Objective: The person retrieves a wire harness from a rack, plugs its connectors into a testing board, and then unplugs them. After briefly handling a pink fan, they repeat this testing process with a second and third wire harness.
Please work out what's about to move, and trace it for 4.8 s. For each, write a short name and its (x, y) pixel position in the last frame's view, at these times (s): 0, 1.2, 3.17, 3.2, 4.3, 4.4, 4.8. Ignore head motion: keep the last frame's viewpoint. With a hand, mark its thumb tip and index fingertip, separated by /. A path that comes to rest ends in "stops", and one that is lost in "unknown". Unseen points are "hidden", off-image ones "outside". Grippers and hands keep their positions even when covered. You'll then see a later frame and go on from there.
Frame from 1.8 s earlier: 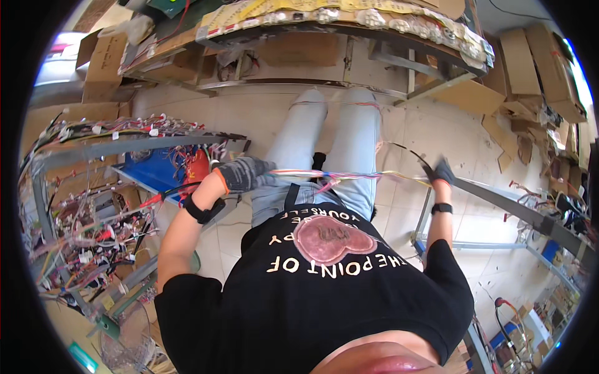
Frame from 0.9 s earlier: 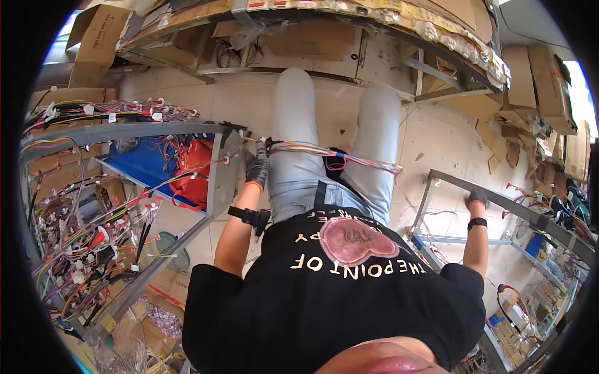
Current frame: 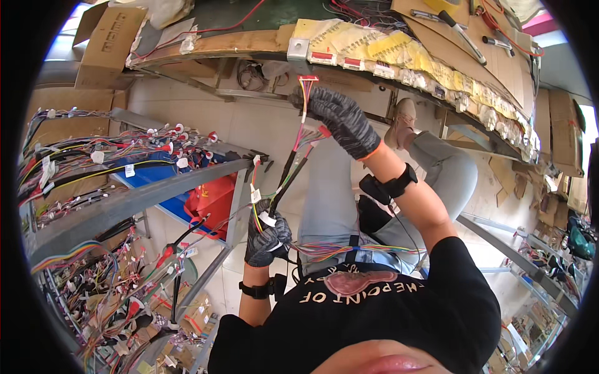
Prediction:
multicolored wire harness: (279, 234) (293, 198) (322, 170) (322, 170) (352, 189) (349, 188) (354, 174)
left hand: (274, 230)/(269, 201) (285, 188)/(292, 181) (309, 164)/(327, 166) (310, 164)/(327, 166) (341, 143)/(352, 133) (328, 138)/(343, 134) (257, 139)/(273, 136)
right hand: (318, 113)/(306, 102) (354, 118)/(348, 109) (379, 94)/(370, 89) (380, 93)/(371, 88) (388, 104)/(381, 96) (383, 103)/(375, 97) (391, 92)/(371, 97)

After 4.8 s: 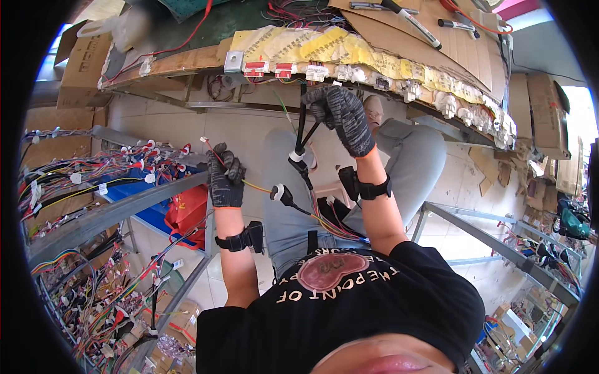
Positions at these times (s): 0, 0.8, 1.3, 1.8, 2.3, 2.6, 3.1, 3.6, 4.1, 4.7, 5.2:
multicolored wire harness: (304, 178) (317, 171) (332, 193) (338, 179) (330, 175) (336, 171) (342, 187) (356, 186) (372, 175) (378, 159) (369, 159)
left hand: (212, 151)/(227, 147) (276, 151)/(291, 163) (315, 127)/(324, 146) (310, 164)/(293, 155) (343, 197)/(343, 197) (347, 181)/(355, 180) (340, 179)/(344, 181) (354, 159)/(360, 155) (331, 178)/(331, 171) (388, 213)/(389, 206) (419, 206)/(406, 204)
right hand: (330, 90)/(311, 98) (333, 91)/(317, 105) (349, 120)/(343, 118) (373, 103)/(366, 105) (379, 98)/(370, 100) (375, 95)/(365, 99) (371, 97)/(364, 100) (349, 165)/(352, 156) (394, 106)/(386, 102) (424, 200)/(405, 189) (321, 225)/(317, 217)

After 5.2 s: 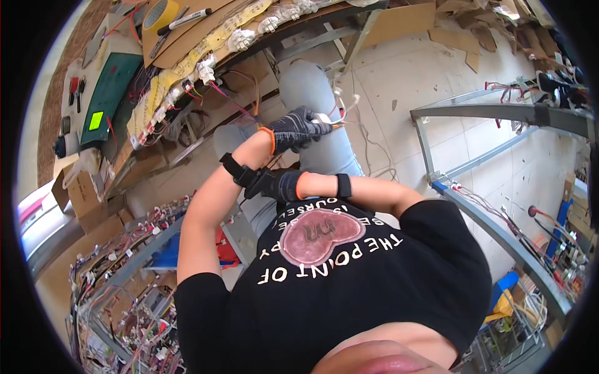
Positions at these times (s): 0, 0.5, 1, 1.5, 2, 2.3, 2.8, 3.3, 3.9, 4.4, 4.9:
multicolored wire harness: (257, 123) (278, 111) (281, 120) (278, 133) (259, 123) (260, 120) (236, 110) (249, 112) (238, 99) (240, 97) (296, 113)
left hand: (329, 127)/(321, 133) (302, 129)/(296, 117) (255, 70)/(264, 72) (252, 58)/(265, 62) (250, 55)/(263, 61) (247, 47)/(262, 51) (328, 112)/(309, 82) (321, 111)/(312, 99) (304, 86)/(296, 73) (318, 68)/(311, 69) (356, 88)/(372, 75)
right hand: (270, 196)/(263, 192) (331, 88)/(339, 82) (294, 59)/(289, 44) (284, 50)/(285, 29) (274, 49)/(275, 24) (307, 55)/(309, 68) (286, 142)/(287, 110) (326, 98)/(323, 100) (303, 33)/(308, 27) (335, 75)/(324, 74) (347, 82)/(333, 78)

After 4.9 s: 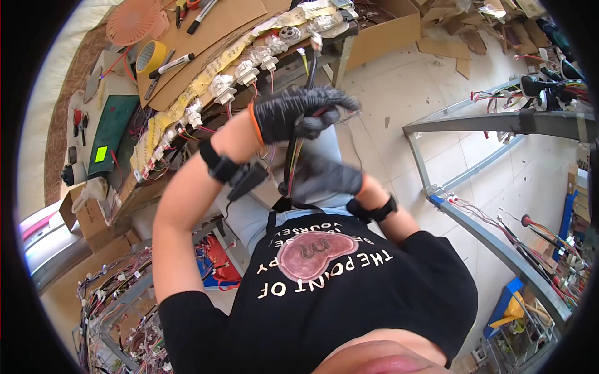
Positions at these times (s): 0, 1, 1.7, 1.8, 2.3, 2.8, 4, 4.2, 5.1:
multicolored wire harness: (281, 150) (263, 136) stops
left hand: (333, 126)/(351, 111) (350, 122)/(359, 118) (342, 120)/(349, 108) (335, 115)/(340, 103) (344, 118)/(343, 97) (340, 117)/(338, 98) (329, 116)/(332, 98) (324, 119)/(329, 103) (328, 107)/(336, 91)
right hand: (329, 117)/(317, 113) (375, 71)/(355, 74) (369, 43)/(363, 41) (366, 36)/(363, 31) (368, 35)/(370, 30) (366, 35)/(368, 30) (344, 45)/(335, 50) (347, 39)/(339, 47) (331, 48)/(334, 49)

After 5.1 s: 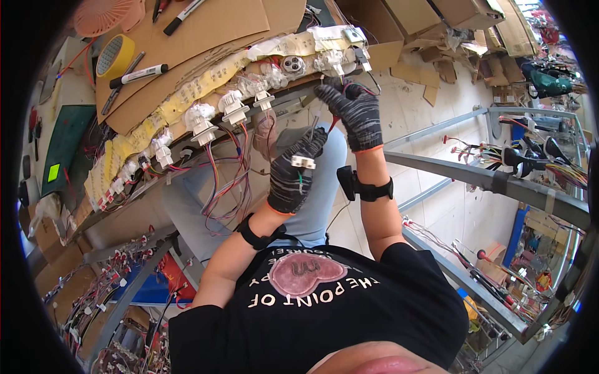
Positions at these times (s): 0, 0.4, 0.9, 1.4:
left hand: (312, 153)/(323, 136) (315, 151)/(321, 130) (295, 163)/(292, 141) (306, 145)/(317, 152)
right hand: (327, 86)/(327, 85) (334, 80)/(328, 88) (330, 74)/(325, 84) (347, 118)/(344, 117)

